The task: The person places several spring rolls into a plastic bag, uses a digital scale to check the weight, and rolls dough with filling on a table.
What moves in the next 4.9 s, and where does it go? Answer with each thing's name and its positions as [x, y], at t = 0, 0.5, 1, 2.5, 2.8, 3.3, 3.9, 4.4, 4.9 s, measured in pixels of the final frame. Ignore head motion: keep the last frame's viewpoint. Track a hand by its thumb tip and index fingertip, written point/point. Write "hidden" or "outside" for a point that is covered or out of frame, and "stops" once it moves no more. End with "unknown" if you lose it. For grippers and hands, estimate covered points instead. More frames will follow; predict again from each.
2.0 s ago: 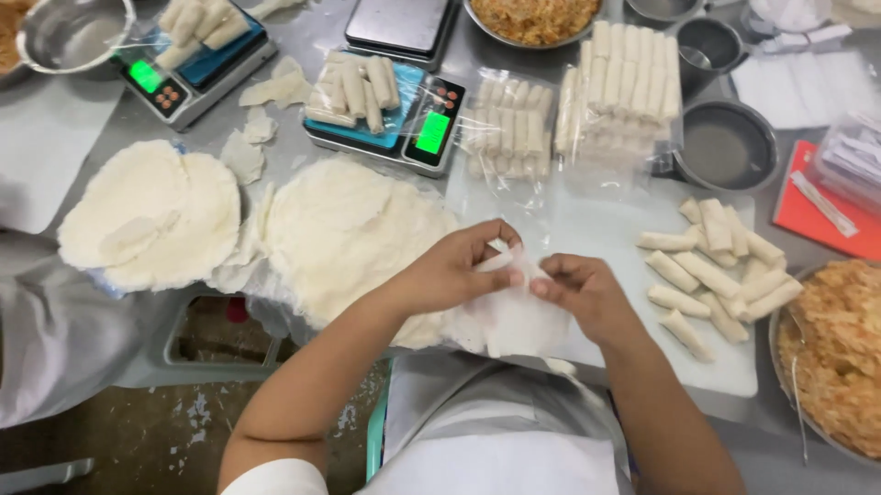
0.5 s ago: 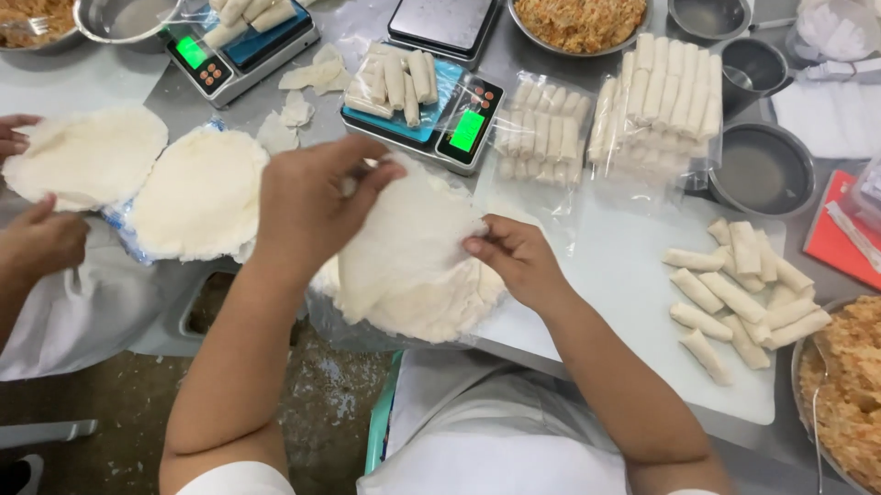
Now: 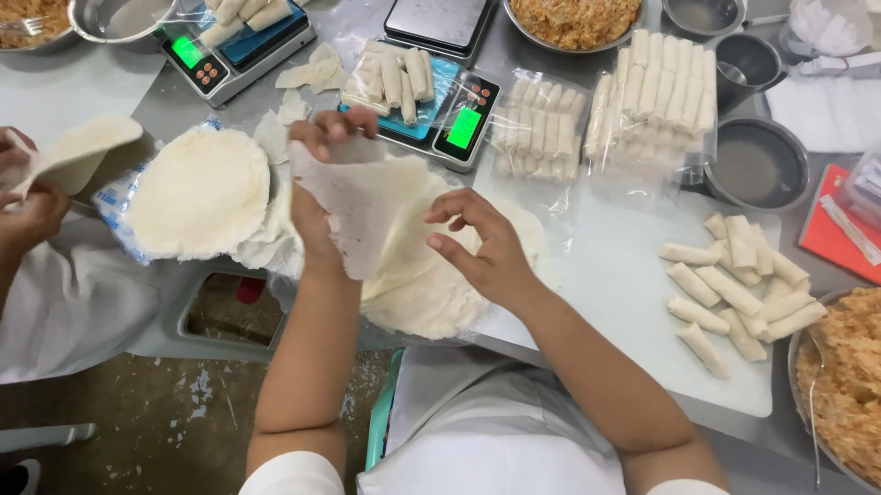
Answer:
thin spring roll wrapper: [355, 206] [420, 228] [455, 258] [569, 302] [573, 307] [639, 311] [619, 322] [600, 326] [602, 325]
metal fork: [814, 399] [814, 399] [814, 399] [814, 399] [814, 399] [814, 399] [825, 392] [879, 450] [853, 468]
left hand: [309, 154]/[327, 159] [426, 185]/[420, 172] [445, 226]/[432, 198] [584, 289]/[558, 248] [567, 283]/[566, 280] [592, 325]/[654, 336] [608, 316]/[619, 296] [577, 387]/[603, 369] [588, 378]/[606, 371]
right hand: [427, 237]/[429, 223] [423, 253]/[427, 239] [469, 261]/[489, 221] [574, 315]/[568, 287] [692, 321]/[716, 313] [749, 391]/[767, 395] [821, 447]/[826, 427] outside/[858, 493] outside

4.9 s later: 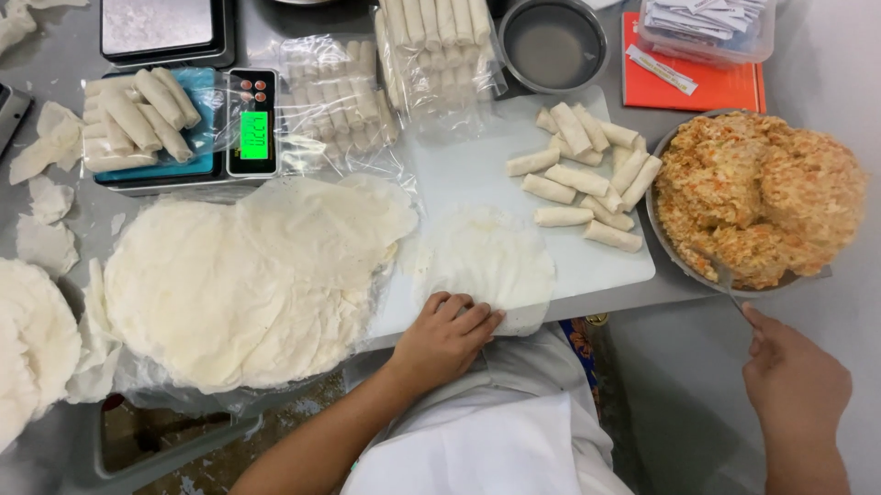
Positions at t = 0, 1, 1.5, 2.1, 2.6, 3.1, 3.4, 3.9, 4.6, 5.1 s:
thin spring roll wrapper: [485, 268] [484, 268] [491, 246] [486, 248] [454, 254] [472, 247] [476, 237] [479, 244] [482, 235] [478, 230]
metal fork: [728, 286] [573, 261] [668, 237] [603, 253] stops
left hand: [487, 329]/[499, 314] [481, 323]/[487, 321] [471, 239]/[478, 223] [471, 278]/[479, 270] [433, 293]/[441, 275] [480, 308]/[489, 264] [487, 310]/[494, 265] [474, 302]/[483, 261] [455, 259]/[471, 239] [451, 248]/[463, 224]
right hand: [767, 336]/[750, 309] [617, 287]/[607, 277] [703, 277]/[699, 264] [520, 263]/[547, 267] [481, 293]/[468, 277] [516, 103]/[536, 83] [479, 257]/[467, 202] [496, 282]/[490, 260] [493, 251]/[485, 235] [490, 241]/[488, 224]

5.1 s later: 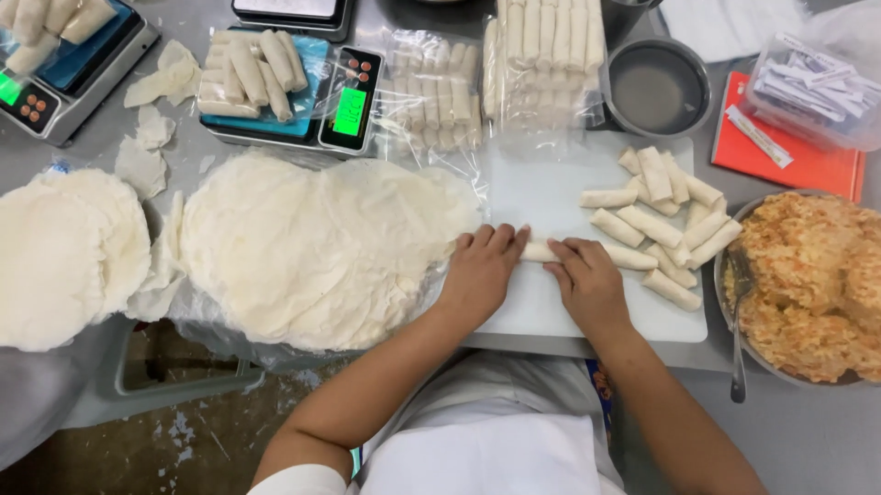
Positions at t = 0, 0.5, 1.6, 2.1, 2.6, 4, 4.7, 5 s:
thin spring roll wrapper: [538, 252] [539, 251] [282, 57] [282, 57] [282, 57] hidden hidden hidden
bunch of spring rolls: [263, 70] [263, 70] [263, 70] [263, 70] [263, 70] [507, 245] [519, 260] [525, 259]
clear bag with spring rolls: [226, 85] [226, 85] [226, 85] [221, 79] [232, 75] [248, 74] stops
left hand: [509, 263]/[526, 242] [511, 264]/[527, 247] [482, 311]/[483, 299] [480, 319]/[492, 299] [265, 121]/[238, 99] [485, 239]/[482, 206] [506, 247]/[507, 214] [504, 248]/[502, 218]
right hand: [549, 265]/[551, 248] [551, 267]/[548, 248] [297, 54]/[293, 44] [320, 36]/[324, 27] [304, 56]/[310, 38] [511, 251]/[533, 208] [500, 274]/[523, 232] [523, 255]/[539, 225]

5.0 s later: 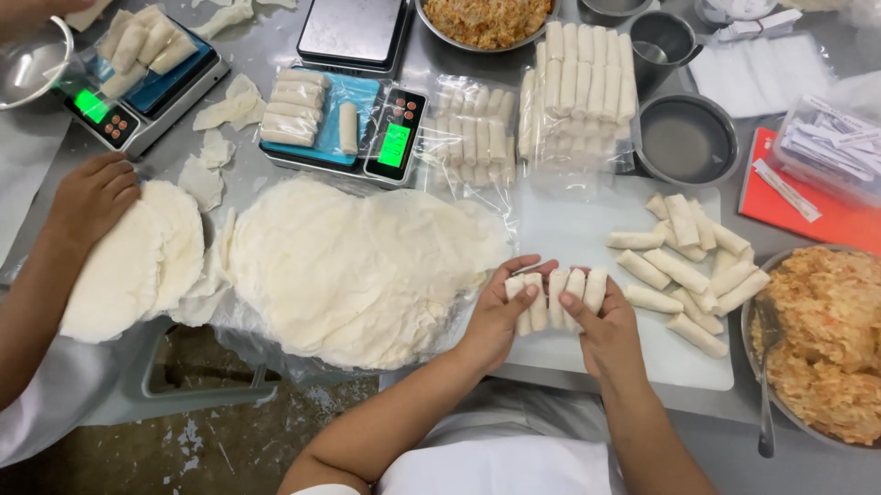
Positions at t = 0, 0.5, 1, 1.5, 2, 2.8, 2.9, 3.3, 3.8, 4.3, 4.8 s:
bunch of spring rolls: [555, 297] [541, 297] [472, 285] [325, 267] [367, 242] [642, 271] [663, 308] [743, 362] [738, 402] [610, 392] [602, 370]
clear bag with spring rolls: [308, 110] [308, 110] [308, 110] [308, 110] [308, 110] [300, 107] [313, 78] [516, 265] [556, 289] [557, 293] [566, 300]
left hand: [535, 284]/[534, 256] [548, 291]/[536, 257] [487, 282]/[448, 239] [302, 254]/[280, 227] [350, 242]/[306, 204] [346, 133]/[356, 128] [315, 98]/[329, 94] [484, 178]/[505, 177] [548, 368]/[558, 376] [574, 372]/[574, 379] [585, 392]/[579, 402]
right hand: [553, 293]/[569, 264] [568, 295]/[571, 256] [499, 314]/[501, 261] [338, 132]/[353, 101] [421, 235]/[421, 210] [644, 306]/[669, 246] [664, 343]/[691, 279] [744, 399]/[768, 340] [732, 440]/[775, 382] [612, 433]/[626, 367] [596, 402]/[621, 354]

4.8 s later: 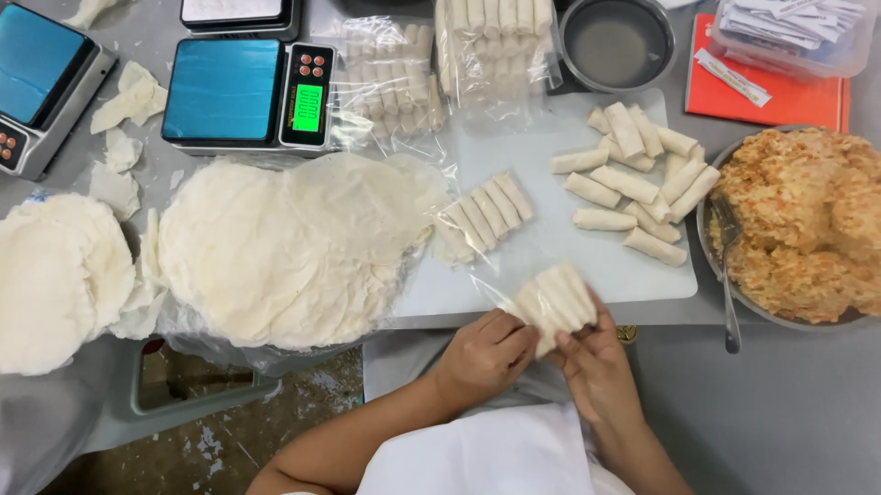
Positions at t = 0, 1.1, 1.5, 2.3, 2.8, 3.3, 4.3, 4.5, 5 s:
bunch of spring rolls: [555, 305] [500, 273] stops
clear bag with spring rolls: [498, 241] [479, 248] [468, 231] stops
empty clear plastic bag: hidden [396, 150] [399, 140] [479, 255] [452, 228] [431, 256] stops
bunch of spring rolls: [596, 193] [596, 193] [596, 193] [596, 193] [596, 193] [617, 157] [589, 194] [539, 201] [516, 215]
left hand: [533, 330]/[529, 342] [526, 356]/[532, 353] [384, 158]/[371, 85] [446, 259]/[442, 226] [436, 225]/[424, 154] [392, 121]/[383, 80] [539, 192]/[531, 149] [537, 203]/[539, 176] [531, 213]/[520, 177]
right hand: [553, 338]/[577, 285] [511, 299]/[553, 239] [544, 329]/[571, 243] [534, 284]/[533, 282] [599, 191]/[594, 167] [605, 178]/[624, 143] [592, 187]/[587, 171] [549, 210]/[549, 169] [589, 200]/[606, 171]

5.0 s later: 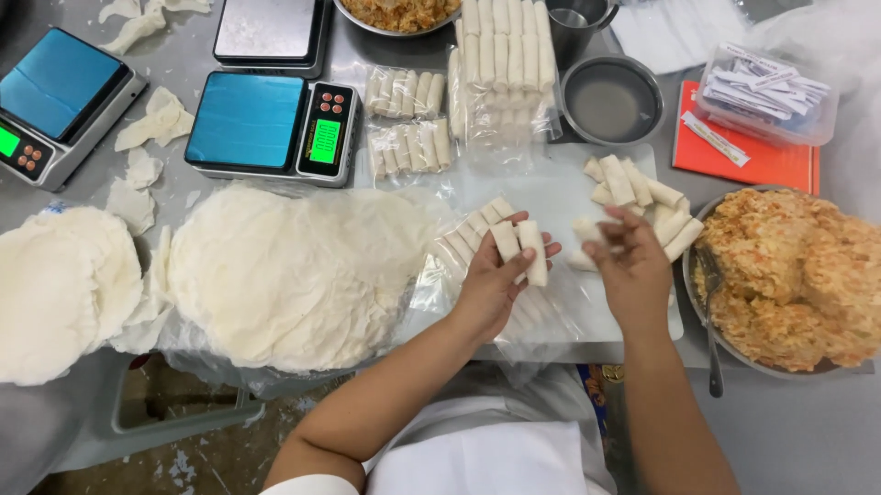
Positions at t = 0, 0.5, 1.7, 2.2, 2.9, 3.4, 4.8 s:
bunch of spring rolls: [520, 250] [534, 260] [527, 262] [495, 259] [516, 264] [510, 269] [498, 282]
left hand: [535, 249]/[525, 215] [551, 265]/[552, 242] [544, 266]/[531, 236] [517, 256]/[504, 224] [534, 267]/[518, 227] [524, 265]/[510, 227] [511, 280]/[499, 245]
right hand: [588, 240]/[605, 214] [568, 269]/[575, 252] [546, 278]/[567, 246] [600, 190]/[616, 173] [568, 267]/[561, 245] [543, 293]/[560, 274] [544, 298]/[554, 257]

